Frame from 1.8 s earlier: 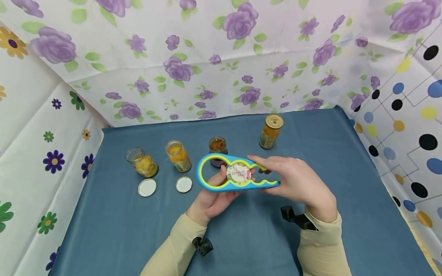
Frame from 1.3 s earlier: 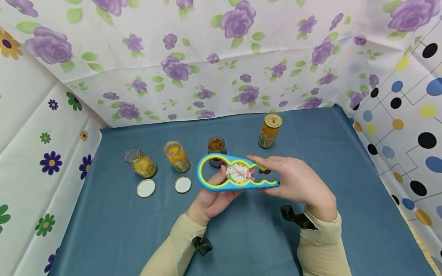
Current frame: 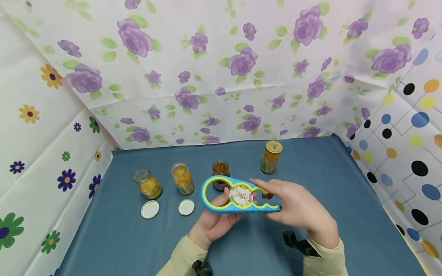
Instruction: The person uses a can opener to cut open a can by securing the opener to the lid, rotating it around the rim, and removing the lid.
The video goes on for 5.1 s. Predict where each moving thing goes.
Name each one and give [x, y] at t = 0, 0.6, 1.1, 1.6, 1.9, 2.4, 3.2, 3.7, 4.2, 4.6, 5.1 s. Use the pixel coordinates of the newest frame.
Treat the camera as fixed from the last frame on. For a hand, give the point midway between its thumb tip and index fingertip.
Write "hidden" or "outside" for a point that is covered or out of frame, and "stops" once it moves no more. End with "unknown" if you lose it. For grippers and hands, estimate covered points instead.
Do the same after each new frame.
blue and green jar opener: [240, 195] [239, 197] [238, 198] [241, 193] [243, 193] [244, 190] [247, 189] [253, 184] [256, 181] [268, 175] [293, 168]
white patterned lid: [241, 195] [240, 198] [239, 198] [224, 200] [219, 210] [221, 208] stops
left hand: [235, 185] [234, 187] [233, 186] [230, 199] [224, 205] [225, 204] [225, 202] [226, 200] [235, 195] [248, 184] [257, 165]
right hand: [253, 196] [253, 197] [252, 196] [256, 194] [258, 193] [259, 192] [261, 190] [268, 187] [271, 184] [283, 179] [306, 174]

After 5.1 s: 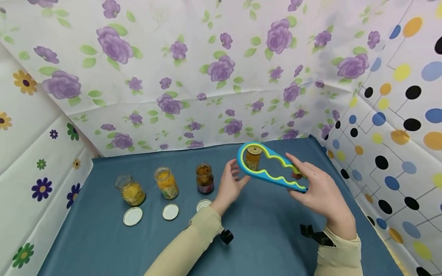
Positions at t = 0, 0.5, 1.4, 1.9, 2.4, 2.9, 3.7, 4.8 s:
blue and green jar opener: [271, 167] [283, 166] [286, 167] [286, 168] [285, 169] [284, 168] [254, 178] [243, 185]
gold lid: [254, 149] [254, 149] [253, 149] [252, 150] [251, 150] [253, 155] [249, 179] [239, 185]
glass jar of orange fruit: [252, 160] [252, 160] [251, 157] [250, 158] [249, 158] [251, 163] [243, 188] [234, 196]
left hand: [240, 166] [247, 155] [251, 156] [250, 158] [251, 159] [253, 163] [249, 184] [244, 192]
right hand: [283, 172] [294, 172] [296, 174] [296, 176] [295, 176] [295, 176] [266, 181] [253, 189]

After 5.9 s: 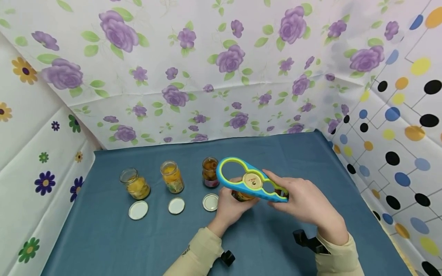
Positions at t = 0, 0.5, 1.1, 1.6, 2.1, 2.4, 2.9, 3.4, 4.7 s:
blue and green jar opener: [252, 180] [257, 184] [262, 181] [274, 173] [283, 172] [284, 172] [284, 172] [282, 175] [266, 179]
gold lid: [252, 181] [257, 186] [262, 182] [275, 173] [283, 172] [285, 173] [284, 173] [282, 176] [266, 180]
glass jar of orange fruit: [244, 192] [248, 196] [249, 194] [249, 177] [252, 166] [253, 166] [253, 167] [253, 170] [254, 165]
left hand: [251, 186] [255, 194] [255, 193] [254, 177] [255, 167] [253, 166] [253, 166] [249, 169] [238, 171]
right hand: [263, 186] [267, 188] [272, 185] [283, 180] [290, 179] [291, 180] [290, 180] [289, 182] [274, 185]

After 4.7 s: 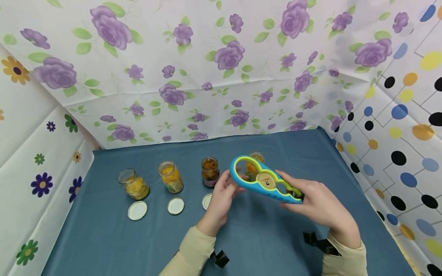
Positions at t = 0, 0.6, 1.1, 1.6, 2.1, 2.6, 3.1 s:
blue and green jar opener: [266, 180] [255, 187] [256, 188] [257, 189] [266, 177] [271, 173] [274, 169]
gold lid: [266, 181] [255, 188] [256, 189] [258, 191] [254, 198] [258, 201] [261, 199]
left hand: [238, 171] [250, 178] [251, 180] [253, 182] [259, 196] stops
right hand: [274, 186] [265, 190] [266, 191] [269, 191] [277, 183] [282, 180] [286, 176]

